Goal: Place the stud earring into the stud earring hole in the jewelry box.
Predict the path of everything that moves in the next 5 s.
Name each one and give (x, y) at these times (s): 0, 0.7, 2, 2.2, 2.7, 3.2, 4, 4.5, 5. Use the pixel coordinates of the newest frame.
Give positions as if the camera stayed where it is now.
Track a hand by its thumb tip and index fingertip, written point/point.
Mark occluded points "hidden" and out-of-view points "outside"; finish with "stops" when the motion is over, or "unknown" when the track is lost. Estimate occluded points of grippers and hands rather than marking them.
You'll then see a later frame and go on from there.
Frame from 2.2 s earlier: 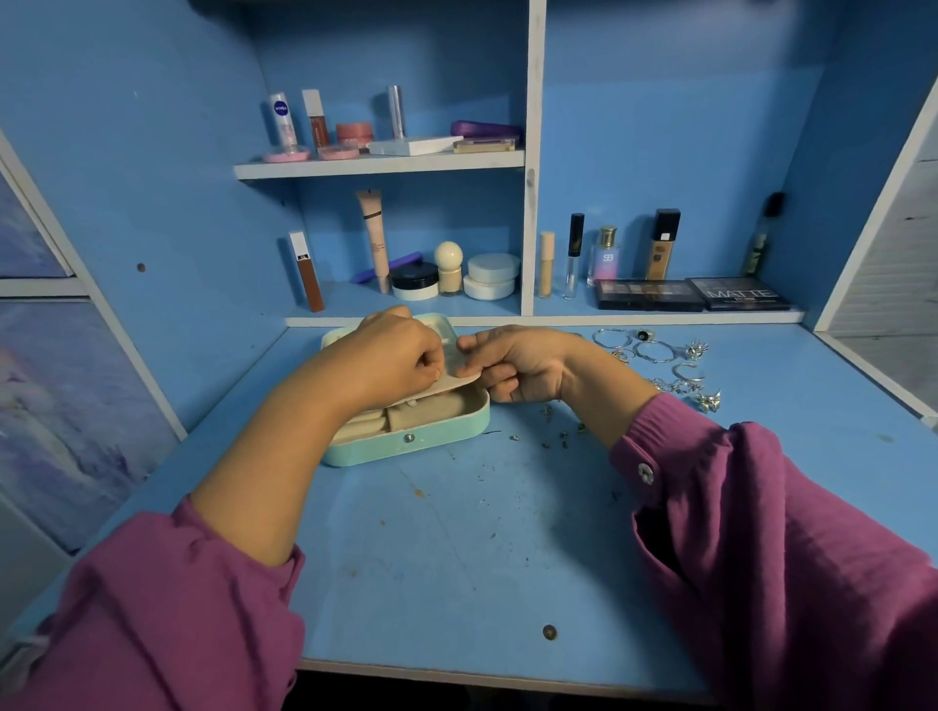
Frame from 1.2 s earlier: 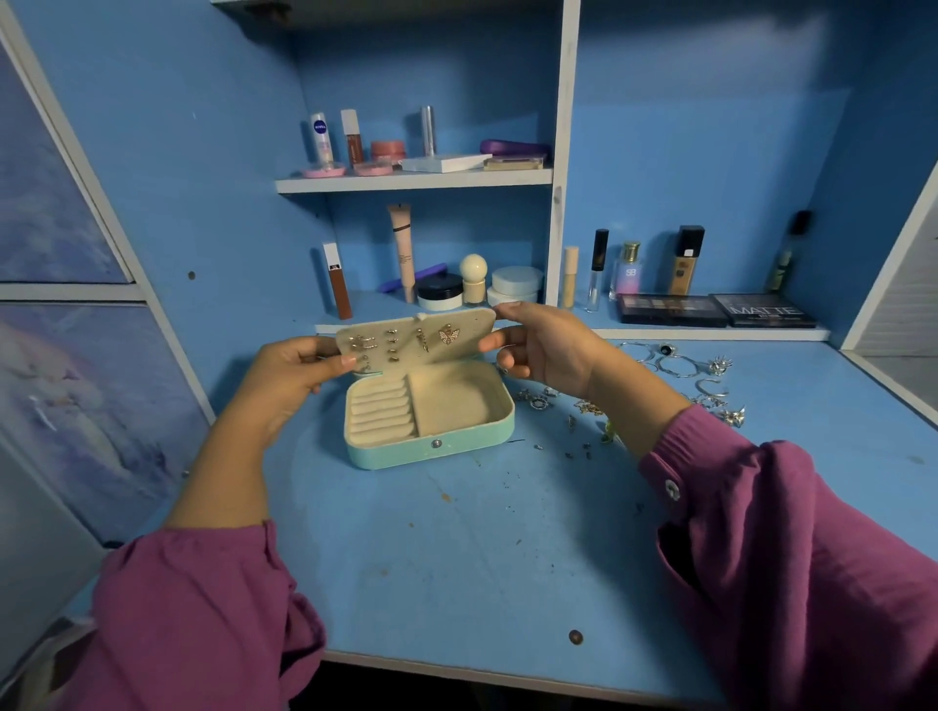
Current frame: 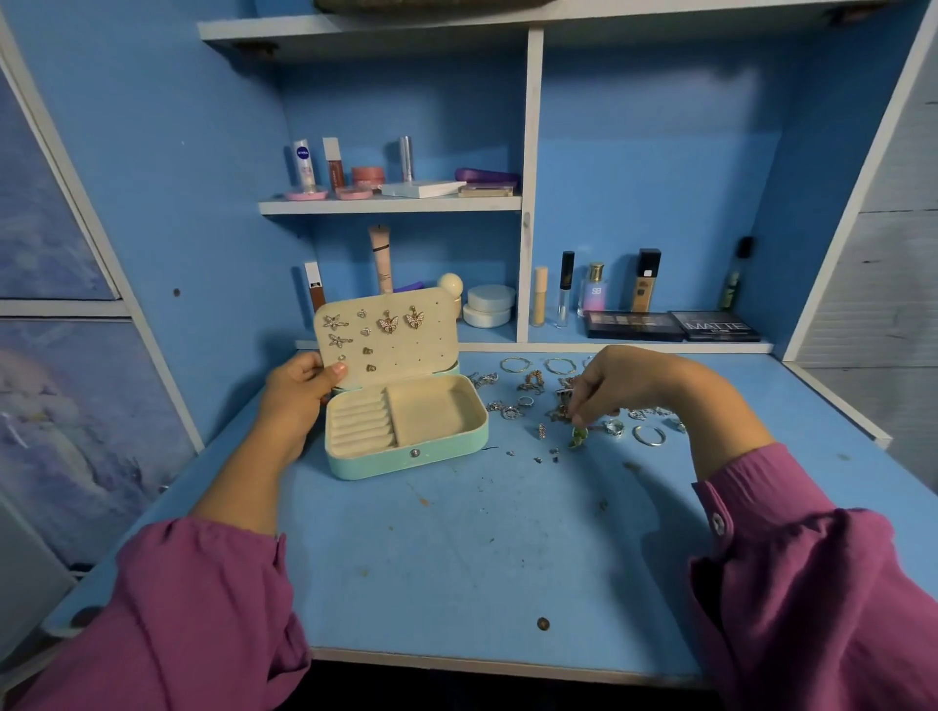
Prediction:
cream earring panel of the mint jewelry box: (387, 337) (388, 339) (388, 342) (388, 344) (392, 367) (400, 398) (390, 402) (386, 401) (403, 400)
green stud earring: (579, 431) (511, 380) (436, 315) (436, 319) hidden hidden hidden hidden hidden
tiny metal earring back: (536, 460) (536, 460) (536, 460) (536, 460) (536, 460) (536, 460) hidden hidden (471, 386)
left hand: (342, 367)/(348, 358) (339, 380)/(346, 364) (344, 382)/(347, 368) (343, 383)/(347, 369) (337, 399)/(345, 373) (344, 340)/(352, 326) (536, 442)/(540, 442) (512, 394)/(512, 399) (462, 377)/(470, 385)
right hand: (573, 425)/(573, 421) (515, 380)/(513, 382) (443, 303)/(448, 293) (446, 311)/(452, 303) (465, 348)/(461, 347) (472, 393)/(468, 380) (481, 393)/(475, 373) (482, 398)/(472, 387) (479, 396)/(478, 371)

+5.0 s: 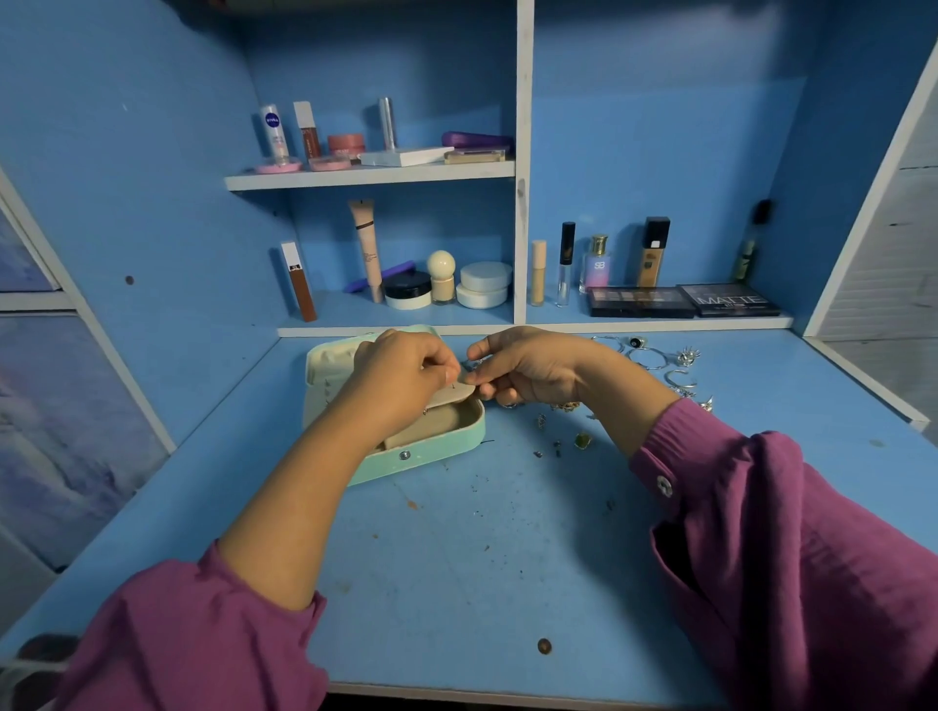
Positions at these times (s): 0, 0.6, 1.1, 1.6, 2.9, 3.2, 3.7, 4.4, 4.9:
cream earring panel of the mint jewelry box: (388, 391) (387, 393) (387, 392) (387, 393) (386, 383) (381, 355) (369, 332) stops
green stud earring: (583, 441) (583, 441) (583, 441) (583, 441) (583, 441) (583, 441) (583, 441) (581, 443) (488, 364)
left hand: (453, 365)/(461, 373) (451, 359)/(465, 364) (448, 355)/(456, 359) (453, 365)/(461, 373) (296, 373)/(325, 367) (322, 385)/(325, 368) (314, 356)/(319, 356) (314, 349)/(323, 354) (323, 372)/(324, 355)
right hand: (472, 385)/(470, 358) (470, 385)/(469, 357) (471, 385)/(470, 357) (468, 386)/(456, 373) (463, 366)/(456, 361) (469, 325)/(453, 326) (507, 356)/(507, 365) (579, 445)/(579, 437) (487, 367)/(491, 365)

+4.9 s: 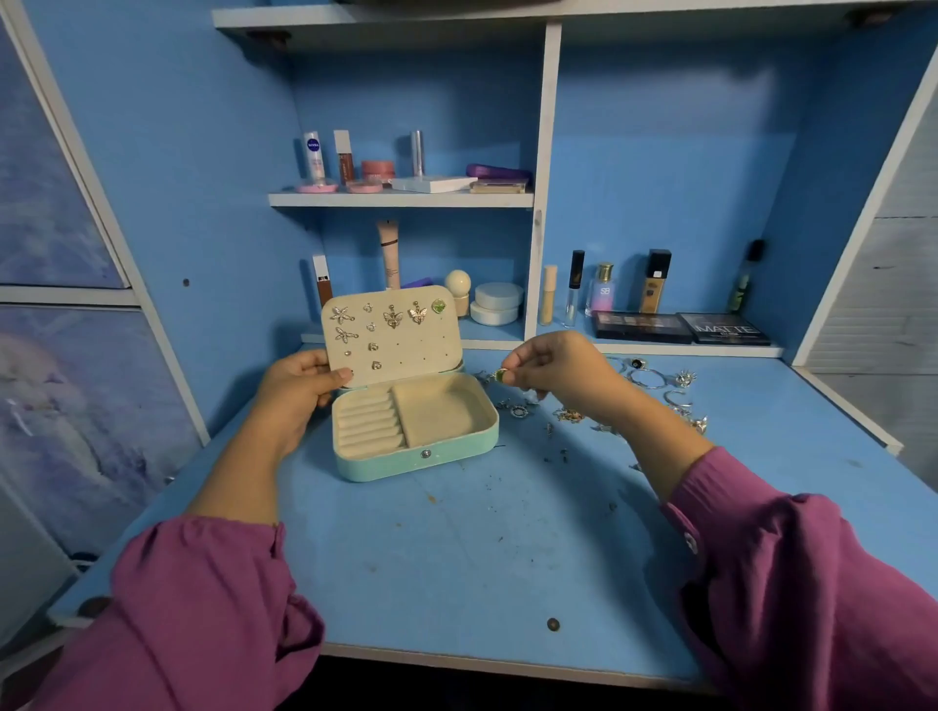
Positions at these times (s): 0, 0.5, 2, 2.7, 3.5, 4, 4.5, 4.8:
green stud earring: (503, 375) (445, 329) (447, 335) (444, 328) (441, 325) hidden hidden hidden
right hand: (502, 378)/(506, 376) (451, 332)/(448, 329) (461, 333)/(451, 329) (451, 327)/(446, 320) (439, 319)/(457, 309) (436, 323)/(457, 308) (442, 337)/(467, 320) (451, 351)/(470, 331)

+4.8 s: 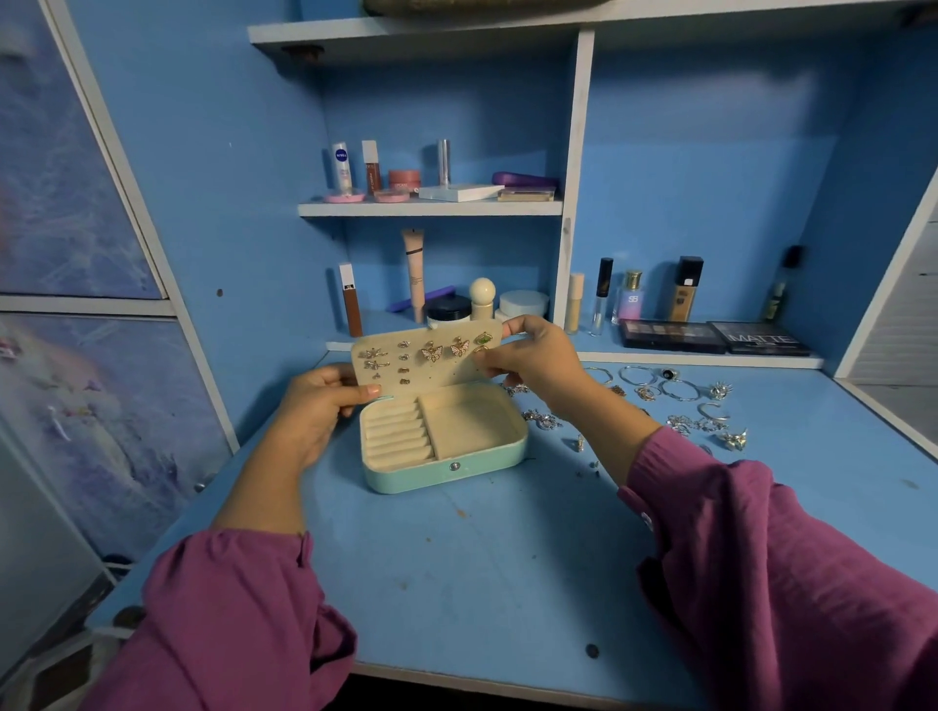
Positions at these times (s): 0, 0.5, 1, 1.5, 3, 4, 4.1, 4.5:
cream earring panel of the mint jewelry box: (427, 358) (435, 378) (441, 403) (431, 407) (447, 407) (449, 410) (449, 410) (441, 396)
tiny metal earring back: hidden (577, 474) (577, 474) hidden (488, 393) (494, 399) (495, 399) hidden
left hand: (379, 394)/(376, 374) (362, 406)/(380, 386) (390, 349)/(400, 334) (588, 459)/(595, 457) (489, 363)/(497, 379) (500, 374)/(504, 382) (500, 372)/(504, 380) (400, 334)/(427, 325)
right hand: (479, 361)/(498, 341) (508, 356)/(498, 364) (512, 391)/(503, 379) (516, 397)/(501, 384) (512, 400)/(506, 383) (510, 404)/(497, 395) (510, 403)/(497, 396) (511, 397)/(492, 378)

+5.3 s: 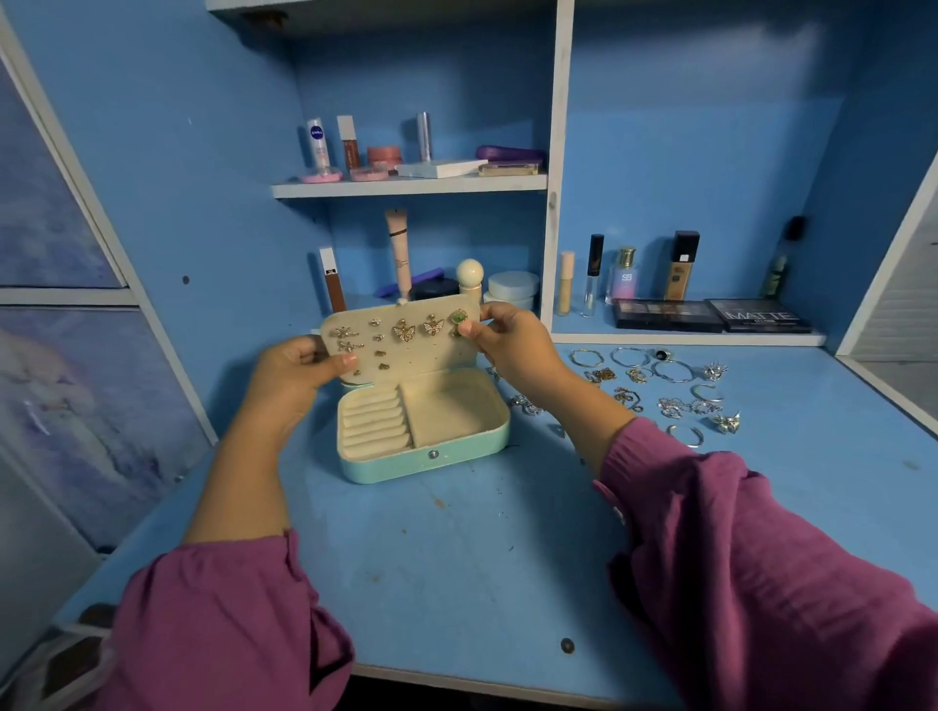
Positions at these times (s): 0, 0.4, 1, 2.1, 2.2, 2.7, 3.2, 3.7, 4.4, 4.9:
left hand: (354, 358)/(353, 342) (353, 354)/(352, 345) (353, 358)/(354, 347) (344, 370)/(344, 356) (343, 363)/(346, 348) (463, 325)/(466, 311) (622, 414)/(629, 410) (614, 405)/(618, 410) (547, 419)/(550, 418) (476, 341)/(484, 338)
right hand: (460, 320)/(462, 325) (450, 312)/(453, 305) (456, 304)/(449, 307) (464, 368)/(476, 373) (470, 362)/(481, 376) (564, 334)/(552, 338) (647, 423)/(643, 416) (669, 475)/(667, 468) (569, 410)/(564, 411) (569, 385)/(563, 391)

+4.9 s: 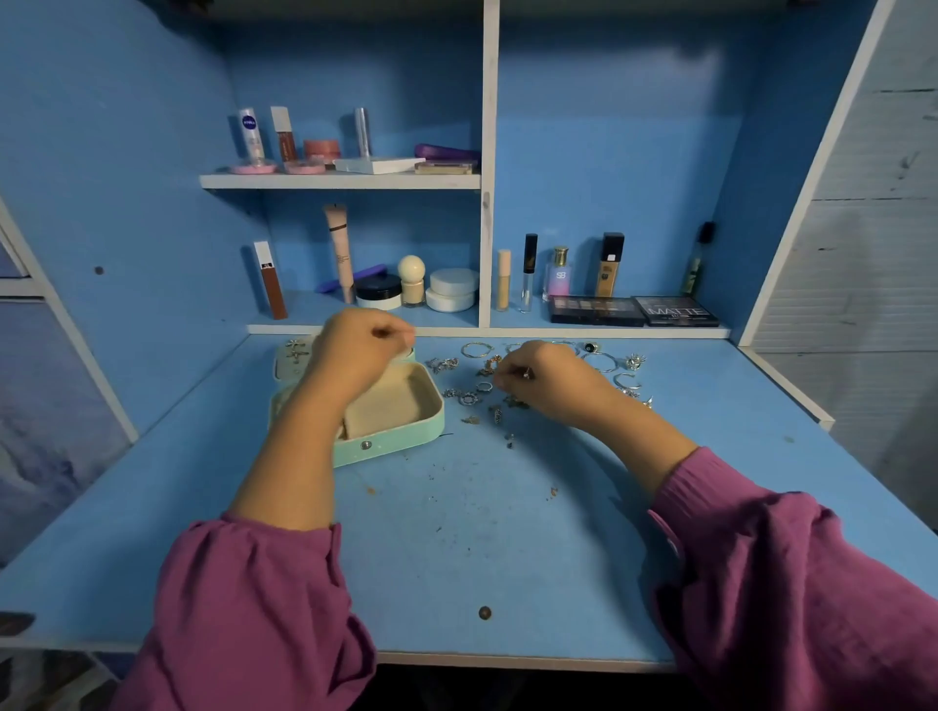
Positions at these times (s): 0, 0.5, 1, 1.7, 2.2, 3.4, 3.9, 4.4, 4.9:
cream earring panel of the mint jewelry box: (337, 353) (346, 349) (346, 346) (339, 330) (340, 325) (337, 324) (338, 325) (347, 351) (370, 375)
small silver stud earring: (495, 415) (495, 415) (495, 415) (496, 412) (464, 364) (395, 327) (396, 330) hidden hidden
left hand: (412, 334)/(419, 331) (269, 345)/(287, 332) (272, 337)/(283, 334) (273, 339)/(272, 329) (275, 350)/(279, 338) (274, 348)/(282, 332) (275, 356)/(278, 343) (265, 384)/(278, 365) (404, 320)/(417, 306)
right hand: (500, 375)/(496, 382) (438, 351)/(431, 361) (442, 354)/(439, 359) (491, 405)/(489, 400) (469, 364)/(469, 371) (395, 321)/(417, 309) (397, 331)/(402, 332) (425, 334)/(414, 344) (427, 359)/(420, 354)

